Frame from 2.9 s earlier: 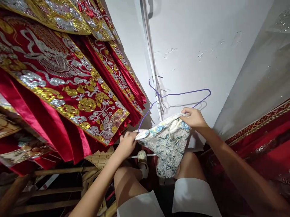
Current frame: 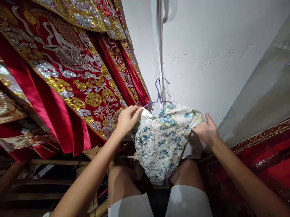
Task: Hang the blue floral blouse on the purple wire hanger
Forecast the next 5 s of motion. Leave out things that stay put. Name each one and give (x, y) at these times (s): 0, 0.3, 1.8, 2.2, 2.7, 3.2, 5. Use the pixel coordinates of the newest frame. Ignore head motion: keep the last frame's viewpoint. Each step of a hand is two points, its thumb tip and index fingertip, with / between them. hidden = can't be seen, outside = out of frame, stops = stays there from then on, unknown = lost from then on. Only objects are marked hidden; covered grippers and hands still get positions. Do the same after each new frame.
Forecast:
blue floral blouse: (161, 140) (166, 133) (157, 142) (156, 140) (156, 140) (161, 132) (163, 129)
purple wire hanger: (159, 101) (149, 98) (160, 105) stops
left hand: (141, 109)/(142, 113) (145, 98)/(143, 105) (148, 153)/(147, 147) (152, 155)/(151, 148) (140, 151)/(137, 149) (167, 161)/(167, 163) (119, 120)/(120, 122)
right hand: (203, 111)/(185, 111) (207, 104)/(185, 101) (175, 144)/(172, 131) (164, 156)/(165, 160) (171, 157)/(171, 162) (169, 160)/(166, 164) (169, 146)/(169, 150)

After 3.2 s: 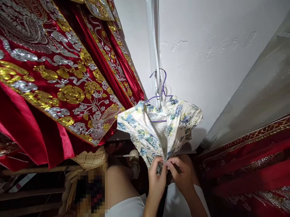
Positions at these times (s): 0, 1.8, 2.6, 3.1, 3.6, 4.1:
blue floral blouse: (159, 131) (161, 128) (165, 171) (162, 163) (170, 173) (161, 147)
left hand: (166, 162)/(166, 164) (111, 119)/(113, 122) (164, 158)/(165, 145) (166, 183)/(168, 161) (161, 170)/(155, 178) (131, 139)/(125, 141)
right hand: (168, 162)/(166, 166) (169, 147)/(169, 151) (175, 157)/(164, 157) (167, 160)/(164, 156) (173, 164)/(173, 160) (172, 119)/(172, 121)

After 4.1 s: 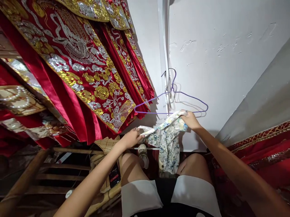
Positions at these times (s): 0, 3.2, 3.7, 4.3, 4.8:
blue floral blouse: (168, 139) hidden (164, 140) (160, 134) (159, 130)
right hand: (179, 114)/(179, 117) (198, 151)/(173, 157) (190, 148)/(181, 155) (171, 151)/(173, 157) (172, 150)/(174, 157)

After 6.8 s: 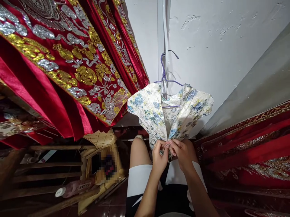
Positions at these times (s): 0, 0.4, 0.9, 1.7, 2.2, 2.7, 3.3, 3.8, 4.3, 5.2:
blue floral blouse: (166, 116) (167, 115) (166, 117) (167, 117) (165, 116) (165, 117) (165, 119) (165, 120) (166, 118) (167, 122)
left hand: (167, 145)/(168, 148) (173, 146)/(174, 149) (171, 147)/(172, 151) (172, 146)/(172, 149) (172, 146)/(171, 149) (170, 147)/(170, 150) (174, 147)/(174, 151) (172, 147)/(172, 151) (174, 148)/(175, 151) (157, 94)/(158, 96)
right hand: (168, 139)/(169, 147) (175, 139)/(174, 146) (173, 138)/(171, 143) (172, 130)/(170, 136) (173, 122)/(171, 127) (171, 115)/(168, 121) (170, 107)/(168, 111) (171, 102)/(167, 105) (176, 95)/(171, 99) (166, 107)/(168, 111)

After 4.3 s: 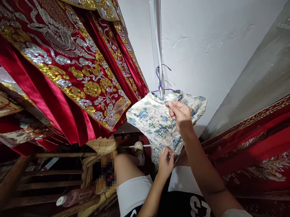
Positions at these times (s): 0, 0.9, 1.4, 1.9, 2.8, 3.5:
blue floral blouse: (163, 123) (164, 127) (162, 121) (167, 139) (172, 158) (160, 137)
left hand: (173, 152)/(174, 156) (153, 102)/(154, 103) (124, 121)/(126, 125) (151, 136)/(153, 138) (161, 150)/(152, 157) (139, 142)/(137, 142)
right hand: (169, 102)/(166, 105) (162, 112)/(165, 116) (174, 129)/(177, 135) (168, 148)/(171, 153) (168, 154)/(170, 154) (175, 110)/(169, 106)

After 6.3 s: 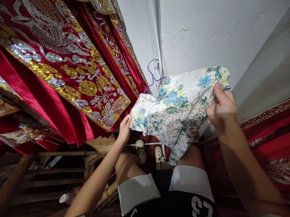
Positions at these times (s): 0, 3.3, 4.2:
blue floral blouse: (179, 110) (156, 124) (163, 121)
purple wire hanger: (156, 83) (167, 91) (167, 91)
right hand: (213, 83)/(214, 92) (166, 138)/(169, 143) (172, 141)/(171, 148)

